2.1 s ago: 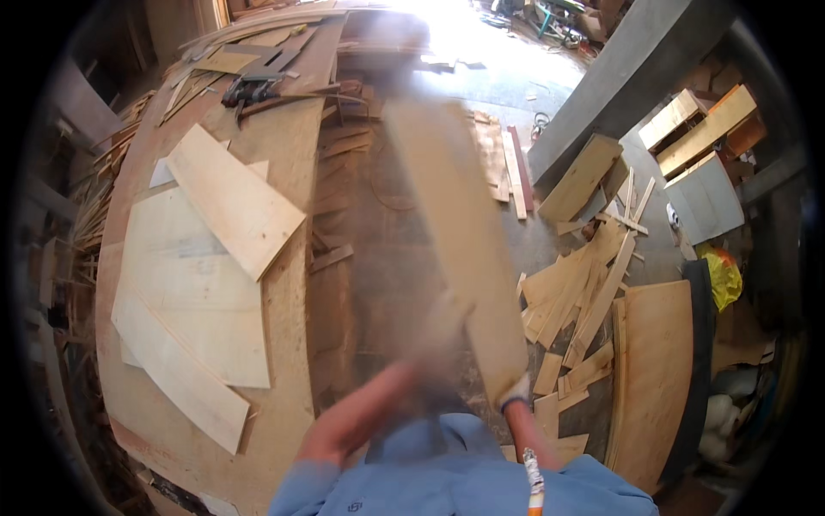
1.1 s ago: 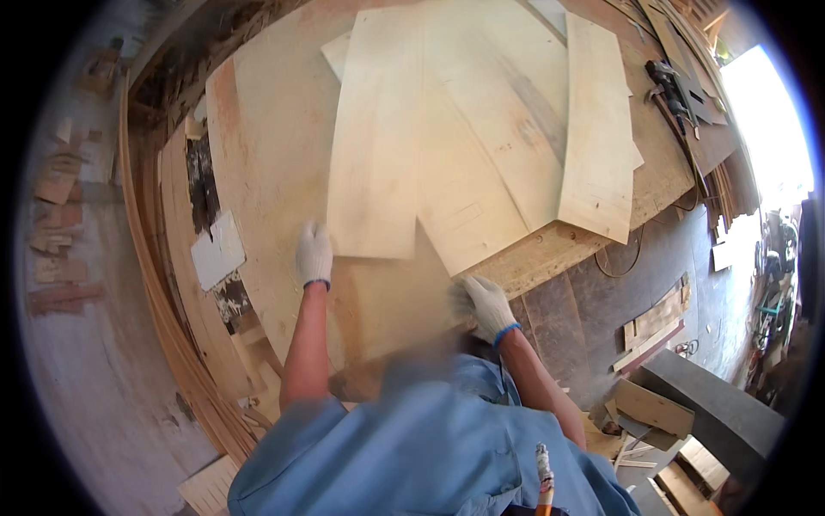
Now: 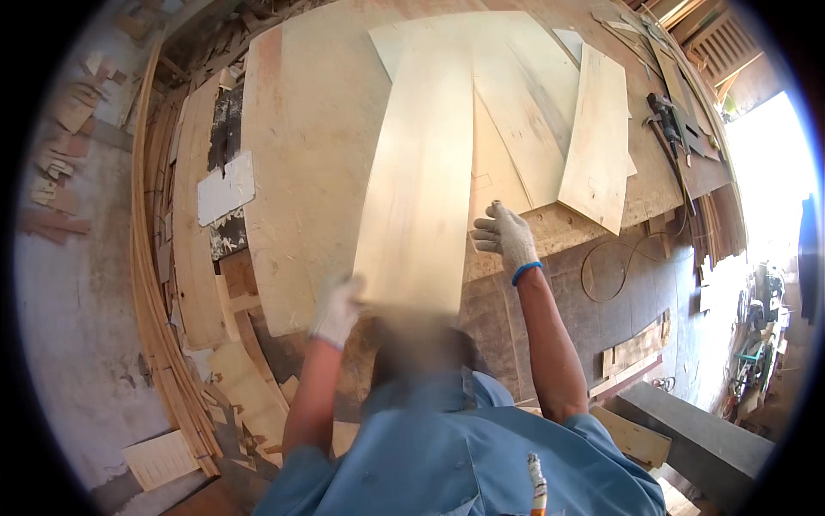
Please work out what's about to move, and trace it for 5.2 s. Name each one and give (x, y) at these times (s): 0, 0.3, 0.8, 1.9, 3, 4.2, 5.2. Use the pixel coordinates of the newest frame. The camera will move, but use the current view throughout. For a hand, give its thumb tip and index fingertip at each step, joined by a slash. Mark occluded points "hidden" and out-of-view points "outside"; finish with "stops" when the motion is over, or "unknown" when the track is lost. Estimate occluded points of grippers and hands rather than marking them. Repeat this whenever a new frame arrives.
long pale plywood board: (419, 168) (349, 279) (225, 321) (190, 233) (190, 220) (190, 209) (195, 192)
left hand: (358, 277)/(366, 269) (257, 370)/(268, 358) (230, 349)/(238, 338) (189, 258)/(194, 254) (191, 248)/(197, 246) (188, 242)/(193, 239) (189, 216)/(194, 215)
right hand: (498, 205)/(489, 212) (413, 233)/(408, 235) (246, 347)/(249, 355) (252, 211)/(262, 206) (255, 199)/(267, 197) (255, 191)/(268, 184) (250, 162)/(262, 162)

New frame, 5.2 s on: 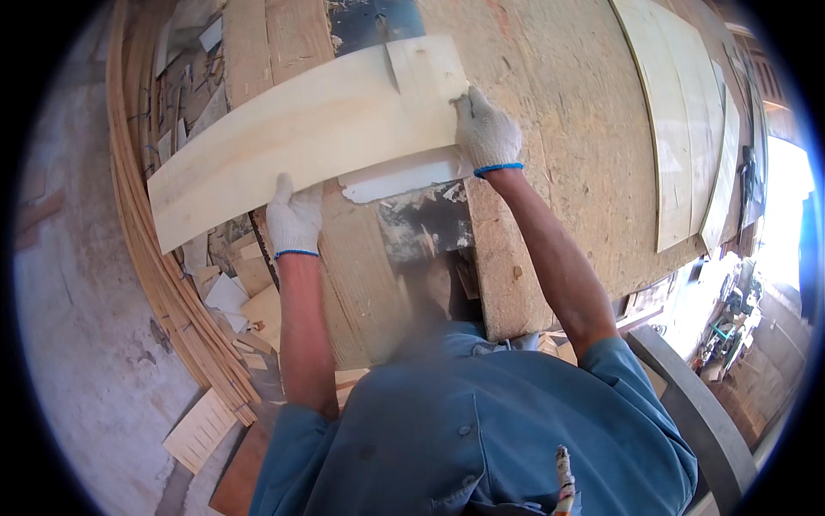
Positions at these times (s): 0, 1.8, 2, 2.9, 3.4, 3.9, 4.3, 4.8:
long pale plywood board: (307, 132) (309, 195) (306, 193) (301, 148) (295, 130) (290, 151) (413, 248) (475, 210)
left hand: (284, 174)/(283, 166) (292, 241)/(293, 231) (291, 237)/(293, 226) (276, 195)/(276, 188) (273, 171)/(274, 165) (274, 196)/(277, 182) (391, 301)/(396, 286) (448, 318)/(450, 305)
right hand: (460, 101)/(469, 103) (458, 173)/(469, 161) (460, 170)/(469, 161) (448, 123)/(458, 119) (445, 96)/(455, 96) (449, 131)/(455, 126) (574, 255)/(559, 241) (581, 218)/(568, 211)

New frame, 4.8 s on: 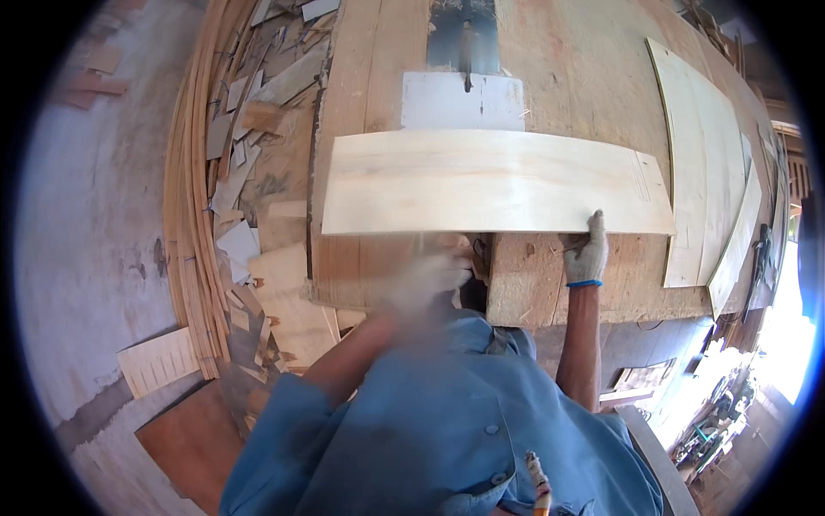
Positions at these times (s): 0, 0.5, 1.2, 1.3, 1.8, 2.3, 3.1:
long pale plywood board: (505, 181) (564, 155) (557, 139) (556, 139) (550, 128) (549, 110) (550, 85)
left hand: (457, 271)/(461, 266) (393, 186)/(401, 189) (415, 157)/(420, 159) (415, 156)/(421, 158) (415, 142)/(418, 145) (417, 124)/(422, 130) (419, 92)/(423, 97)
right hand: (597, 215)/(586, 210) (638, 191)/(630, 184) (635, 182)/(626, 178) (635, 181)/(626, 177) (633, 174)/(626, 170) (634, 158)/(628, 154) (632, 129)/(624, 128)

